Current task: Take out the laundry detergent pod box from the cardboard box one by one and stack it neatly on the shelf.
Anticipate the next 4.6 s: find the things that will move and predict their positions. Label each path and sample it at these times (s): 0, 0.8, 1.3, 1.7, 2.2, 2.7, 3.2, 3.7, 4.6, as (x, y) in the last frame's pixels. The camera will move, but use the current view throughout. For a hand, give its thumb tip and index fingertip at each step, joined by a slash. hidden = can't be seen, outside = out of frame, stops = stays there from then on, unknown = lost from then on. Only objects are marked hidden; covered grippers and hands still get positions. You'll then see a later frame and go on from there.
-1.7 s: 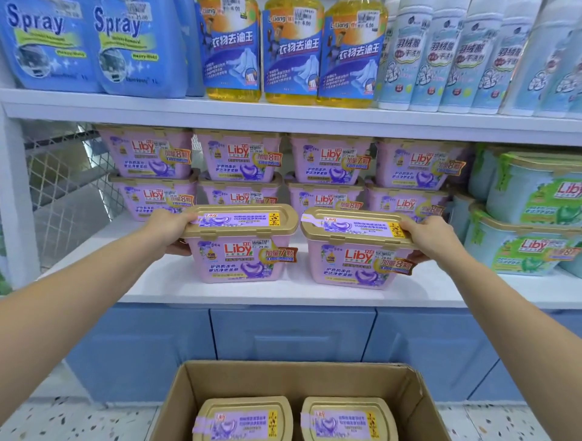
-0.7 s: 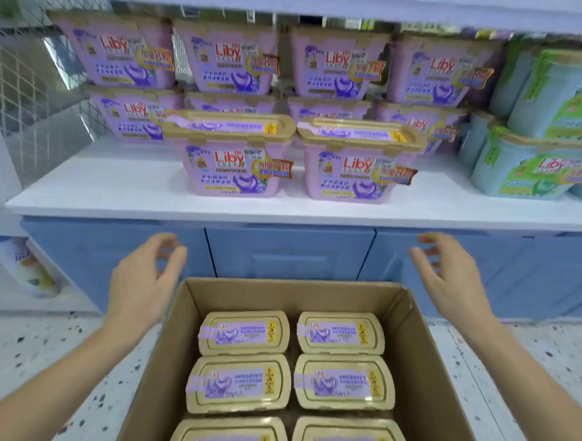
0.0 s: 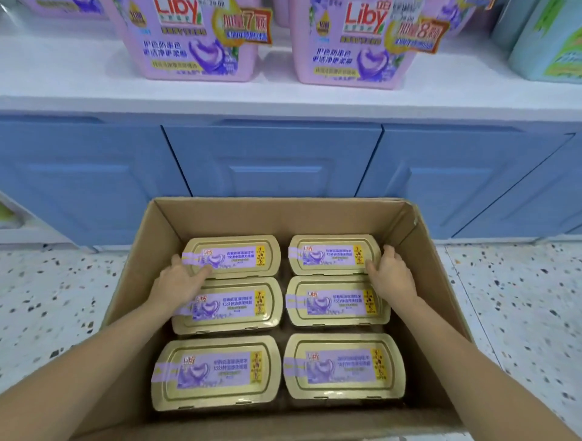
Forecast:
pink Liby detergent pod tub with gold lid: (189, 32) (189, 32) (189, 32) (189, 32) (189, 32) (189, 32) (189, 32) (189, 32) (182, 15)
pink Liby detergent pod tub with gold lid: (231, 257) (236, 256) (223, 233) (174, 155) outside outside outside outside outside
pink Liby detergent pod tub with gold lid: (334, 255) (334, 253) (357, 212) (397, 143) outside outside outside outside outside
left hand: (210, 265)/(184, 264) (199, 252)/(192, 269) (164, 215)/(165, 241) (60, 106)/(79, 147) outside outside outside outside (182, 44)/(125, 1)
right hand: (368, 258)/(386, 247) (371, 249)/(372, 263) (412, 191)/(418, 220) (476, 80)/(483, 132) outside outside outside outside (375, 33)/(405, 25)

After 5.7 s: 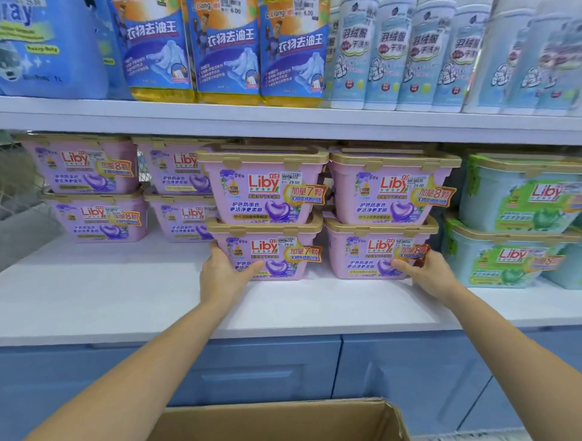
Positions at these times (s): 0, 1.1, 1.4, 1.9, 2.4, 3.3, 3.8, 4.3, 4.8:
pink Liby detergent pod tub with gold lid: (266, 249) (253, 239) stops
pink Liby detergent pod tub with gold lid: (378, 248) (396, 245) stops
pink Liby detergent pod tub with gold lid: (264, 185) (284, 178) stops
pink Liby detergent pod tub with gold lid: outside outside outside outside outside (133, 429) (138, 279) (168, 270) (156, 294)
pink Liby detergent pod tub with gold lid: outside outside outside outside outside (337, 400) (305, 267) (303, 272) (300, 289)
left hand: (263, 258)/(229, 244) (190, 356)/(177, 319) outside outside outside (36, 426)/outside (47, 266)/(64, 288) (98, 240)/(105, 260) outside
right hand: (390, 258)/(394, 251) (430, 356)/(434, 331) outside outside outside (411, 379)/(432, 415) (364, 241)/(370, 266) (358, 235)/(358, 267) (374, 436)/(370, 406)

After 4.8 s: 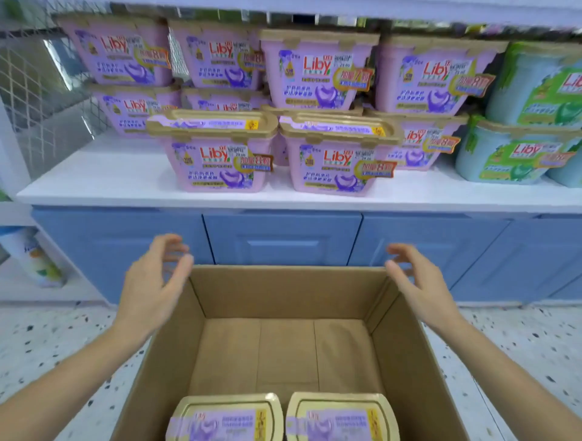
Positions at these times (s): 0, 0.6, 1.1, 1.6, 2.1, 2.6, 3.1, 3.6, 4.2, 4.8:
pink Liby detergent pod tub with gold lid: (226, 420) (226, 429) (226, 430) (232, 425) (229, 361) (198, 249) (179, 98) (204, 67) (210, 69) (209, 77)
pink Liby detergent pod tub with gold lid: (341, 419) (341, 427) (342, 429) (348, 426) (358, 366) (362, 248) (378, 89) (359, 70) (361, 66) (360, 79)
left hand: (196, 267)/(196, 254) (213, 414)/(211, 370) (198, 421)/(188, 404) (198, 410)/(188, 410) (187, 342)/(188, 343) (138, 217)/(133, 220) (91, 44)/(93, 64) (129, 12)/(127, 35) (135, 12)/(151, 46) (204, 112)/(169, 76)
right hand: (385, 270)/(383, 256) (369, 413)/(373, 381) (374, 412)/(383, 414) (378, 394)/(390, 404) (404, 350)/(413, 367) (423, 222)/(424, 235) (451, 37)/(460, 74) (423, 27)/(423, 57) (431, 2)/(407, 56) (373, 104)/(387, 92)

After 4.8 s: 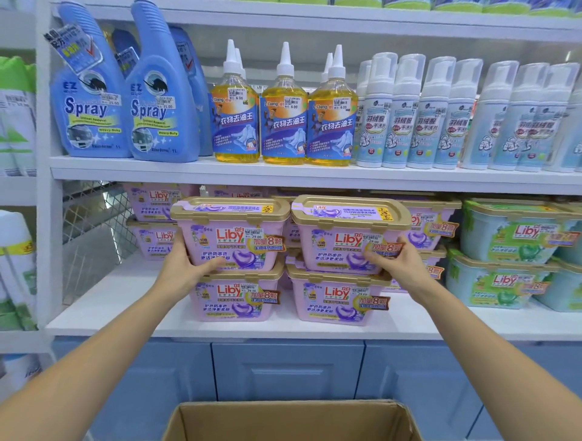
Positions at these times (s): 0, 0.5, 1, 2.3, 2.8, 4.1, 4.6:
pink Liby detergent pod tub with gold lid: (235, 296) (235, 296) (230, 294) (160, 289) (126, 277) (138, 259) (135, 259)
pink Liby detergent pod tub with gold lid: (336, 297) (336, 297) (338, 297) (270, 295) (228, 282) (229, 263) (227, 263)
pink Liby detergent pod tub with gold lid: (231, 234) (223, 234) (223, 233) (153, 228) (123, 220) (138, 209) (135, 210)
pink Liby detergent pod tub with gold lid: (349, 235) (340, 237) (340, 237) (275, 232) (235, 225) (235, 213) (233, 212)
left hand: (224, 259)/(200, 230) (212, 257)/(191, 233) (220, 294)/(185, 266) (147, 305)/(138, 297) (113, 294)/(97, 284) (127, 274)/(118, 263) (119, 281)/(108, 271)
right hand: (362, 254)/(373, 241) (356, 250)/(362, 245) (358, 294)/(386, 268) (279, 311)/(289, 303) (237, 301)/(249, 289) (239, 278)/(250, 279) (244, 281)/(253, 275)

